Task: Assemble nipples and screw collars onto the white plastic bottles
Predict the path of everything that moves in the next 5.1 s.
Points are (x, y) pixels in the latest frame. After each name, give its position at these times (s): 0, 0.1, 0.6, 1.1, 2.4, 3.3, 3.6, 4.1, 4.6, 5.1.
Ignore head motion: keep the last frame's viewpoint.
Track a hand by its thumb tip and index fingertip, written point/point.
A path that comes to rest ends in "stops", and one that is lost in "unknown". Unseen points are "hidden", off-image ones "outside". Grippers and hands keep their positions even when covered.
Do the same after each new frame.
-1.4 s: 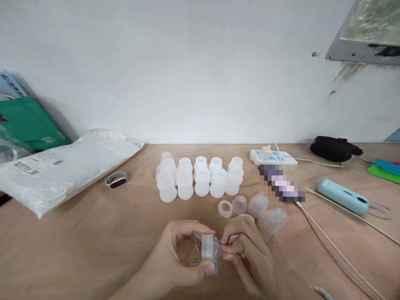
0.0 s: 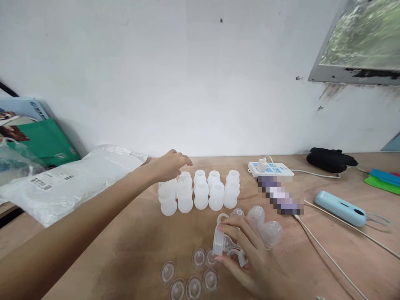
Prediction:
white plastic bottle: (186, 176) (185, 176) (185, 161) (199, 222) (200, 233) (196, 225) (195, 228) (198, 234) (195, 230) (194, 223)
screw collar with clear nipple: (220, 242) (221, 241) (222, 239) (227, 233) (225, 231) (220, 224) (219, 227) (223, 235) (221, 228) (216, 220)
left hand: (178, 170)/(191, 168) (179, 174)/(192, 173) (182, 155)/(188, 151) (201, 222)/(208, 212) (202, 248)/(200, 224) (197, 236)/(197, 215) (195, 234)/(196, 218) (199, 244)/(198, 224) (195, 236)/(194, 221) (192, 228)/(191, 217)
right hand: (223, 250)/(220, 233) (224, 248)/(219, 231) (224, 247)/(220, 229) (227, 242)/(224, 221) (225, 231)/(224, 220) (226, 237)/(216, 225) (222, 235)/(215, 222) (222, 242)/(222, 229) (240, 220)/(232, 207) (255, 208)/(246, 205)

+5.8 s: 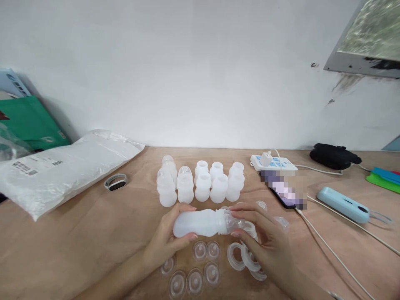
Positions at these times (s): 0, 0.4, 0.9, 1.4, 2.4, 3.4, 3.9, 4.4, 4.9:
white plastic bottle: (196, 223) (197, 226) (201, 223) (190, 217) (188, 196) (186, 190) stops
capped white plastic bottle: (185, 186) (185, 186) (185, 186) (185, 186) (185, 173) (185, 165) stops
screw collar with clear nipple: (223, 221) (222, 224) (224, 219) (191, 205) (188, 186) (185, 179) stops
translucent screw collar: (237, 256) (237, 256) (237, 256) (237, 256) (237, 256) (237, 255) (227, 237) (216, 239) (215, 239)
clear silicone nipple: (200, 249) (200, 249) (200, 249) (200, 249) (200, 249) (200, 250) (198, 238) (204, 231) (217, 239)
clear dome cap: (234, 222) (233, 223) (231, 219) (192, 199) (188, 181) (185, 175) stops
left hand: (197, 230)/(194, 214) (199, 233)/(194, 217) (207, 236)/(204, 214) (191, 224)/(188, 213) (188, 213)/(194, 217) (204, 261)/(210, 247) (200, 240)/(201, 236) (212, 239)/(211, 230) (221, 248)/(214, 223)
right hand: (234, 226)/(231, 219) (233, 230)/(229, 222) (236, 224)/(232, 214) (236, 226)/(231, 216) (237, 228)/(230, 221) (230, 258)/(232, 249) (223, 245)/(222, 234) (219, 249)/(214, 235) (220, 253)/(217, 235)

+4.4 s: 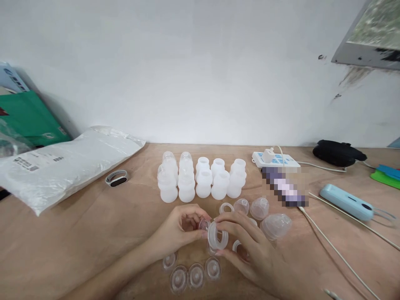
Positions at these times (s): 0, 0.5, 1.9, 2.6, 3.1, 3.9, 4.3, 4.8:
white plastic bottle: (204, 184) (204, 184) (204, 184) (205, 183) (204, 208) (205, 226) (203, 227) (207, 231)
translucent screw collar: (217, 236) (216, 235) (213, 243) (234, 234) (234, 228) (226, 222) (224, 223) (226, 229)
clear silicone nipple: (204, 227) (218, 235) (223, 243) (241, 233) (240, 229) (233, 221) (231, 221) (233, 227)
left hand: (213, 235)/(212, 226) (222, 245)/(214, 219) (220, 262)/(212, 236) (203, 180)/(211, 168) (206, 208)/(213, 199) (200, 249)/(206, 237) (193, 247)/(200, 238) (194, 251)/(196, 238)
right hand: (220, 245)/(215, 232) (221, 249)/(218, 231) (219, 257)/(217, 229) (236, 238)/(234, 219) (234, 235)/(233, 215) (226, 230)/(222, 210) (225, 230)/(220, 215) (236, 222)/(226, 201)

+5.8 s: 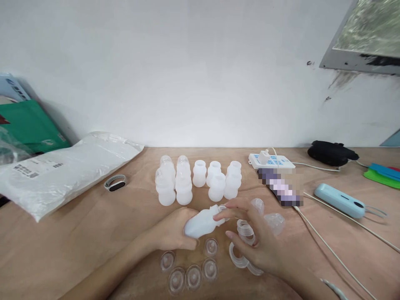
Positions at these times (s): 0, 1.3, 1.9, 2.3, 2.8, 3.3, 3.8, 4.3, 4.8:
white plastic bottle: (201, 223) (205, 235) (203, 222) (203, 222) (202, 219) (203, 221) (201, 216) (204, 213) (198, 187)
translucent screw collar: (217, 215) (222, 229) (218, 218) (218, 217) (218, 214) (219, 216) (216, 208) (207, 201) (199, 176)
clear silicone nipple: (224, 212) (230, 228) (226, 217) (226, 217) (225, 212) (226, 215) (222, 206) (207, 195) (203, 183)
clear dome cap: (238, 205) (238, 205) (237, 206) (237, 207) (232, 204) (227, 215) (220, 207) (206, 196) (199, 170)
left hand: (194, 247)/(195, 236) (197, 251)/(196, 240) (189, 233)/(195, 223) (193, 235)/(195, 225) (194, 232)/(193, 225) (194, 234)/(193, 225) (198, 230)/(194, 221) (211, 231)/(199, 217) (204, 221)/(193, 224)
right hand: (230, 230)/(226, 208) (219, 231)/(222, 228) (224, 222)/(220, 209) (247, 206)/(239, 204) (244, 205)/(237, 198) (231, 217)/(226, 210) (221, 208)/(214, 201) (204, 208)/(197, 188) (198, 183)/(198, 165)

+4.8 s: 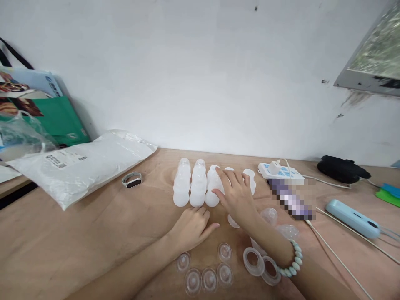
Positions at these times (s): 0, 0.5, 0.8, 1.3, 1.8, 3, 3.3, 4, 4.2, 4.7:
white plastic bottle: (214, 168) (214, 168) (214, 168) (214, 168) (214, 168) (214, 168) (216, 169) (240, 202) (223, 215) (215, 209)
translucent screw collar: (234, 220) (234, 220) (235, 219) (227, 227) (222, 233) (223, 237) (223, 238) (228, 236) (228, 236) (226, 228)
clear silicone nipple: (220, 186) (217, 175) stops
clear silicone nipple: (225, 251) (225, 251) (225, 251) (222, 227) (223, 233) (223, 235) (224, 235) (228, 235) (228, 235) (227, 227)
left hand: (217, 224)/(206, 226) (216, 222)/(208, 230) (226, 247)/(231, 239) (225, 243)/(224, 225) (225, 250)/(225, 232) (226, 256)/(229, 230) (225, 260)/(228, 225) (221, 251)/(209, 197) (220, 234)/(215, 204) (212, 221)/(207, 201)
right hand: (215, 186)/(216, 169) (234, 192)/(227, 181) (244, 214)/(241, 221) (232, 232)/(229, 229) (224, 228)/(225, 234) (240, 183)/(233, 184) (221, 169)/(211, 165) (254, 193)/(251, 189) (242, 208)/(234, 199) (226, 236)/(222, 224)

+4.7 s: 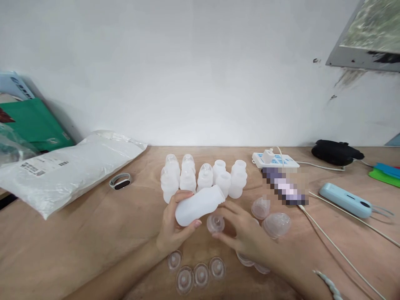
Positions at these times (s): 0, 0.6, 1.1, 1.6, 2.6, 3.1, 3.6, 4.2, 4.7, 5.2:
white plastic bottle: (199, 206) (201, 211) (200, 211) (204, 214) (203, 211) (206, 217) (205, 219) (211, 222) (212, 222) (207, 216)
translucent screw collar: (216, 223) (227, 205) (227, 205) (228, 208) (226, 204) (227, 214) (229, 217) (233, 216) (233, 215) (221, 209)
clear silicone nipple: (217, 222) (235, 202) (235, 203) (235, 205) (233, 203) (234, 213) hidden hidden hidden (223, 207)
left hand: (199, 218)/(193, 198) (197, 222)/(197, 203) (193, 217)/(196, 203) (200, 226)/(201, 206) (199, 217)/(197, 204) (204, 223)/(203, 209) (204, 225)/(202, 208) (210, 234)/(211, 213) (211, 233)/(212, 213) (207, 225)/(204, 215)
right hand: (216, 231)/(212, 220) (229, 214)/(225, 195) (229, 213)/(226, 198) (228, 208)/(226, 197) (231, 203)/(222, 201) (226, 225)/(219, 206) (225, 211)/(229, 225) (225, 208)/(234, 222) (224, 206)/(235, 223) (222, 217)/(219, 204)

